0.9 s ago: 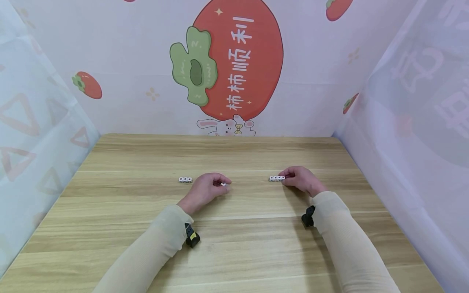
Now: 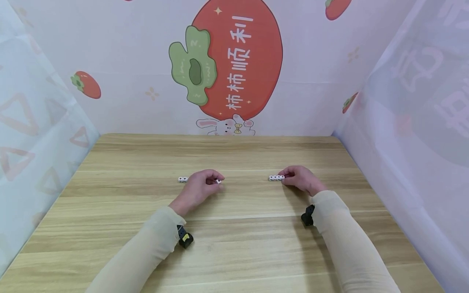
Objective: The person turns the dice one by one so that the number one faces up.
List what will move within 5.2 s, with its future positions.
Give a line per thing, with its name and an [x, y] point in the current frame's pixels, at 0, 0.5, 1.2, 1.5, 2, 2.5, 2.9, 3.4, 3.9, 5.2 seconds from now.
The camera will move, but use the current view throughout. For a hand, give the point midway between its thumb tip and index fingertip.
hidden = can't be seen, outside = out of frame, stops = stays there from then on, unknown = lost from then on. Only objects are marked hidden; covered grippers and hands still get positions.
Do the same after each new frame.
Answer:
small white die: [218, 181] [207, 176] [189, 170] [183, 170] [176, 172] [172, 174] [173, 177] [176, 179] stops
left hand: [219, 184] [205, 177] [188, 172] [181, 171] [173, 175] [170, 177] [170, 179] stops

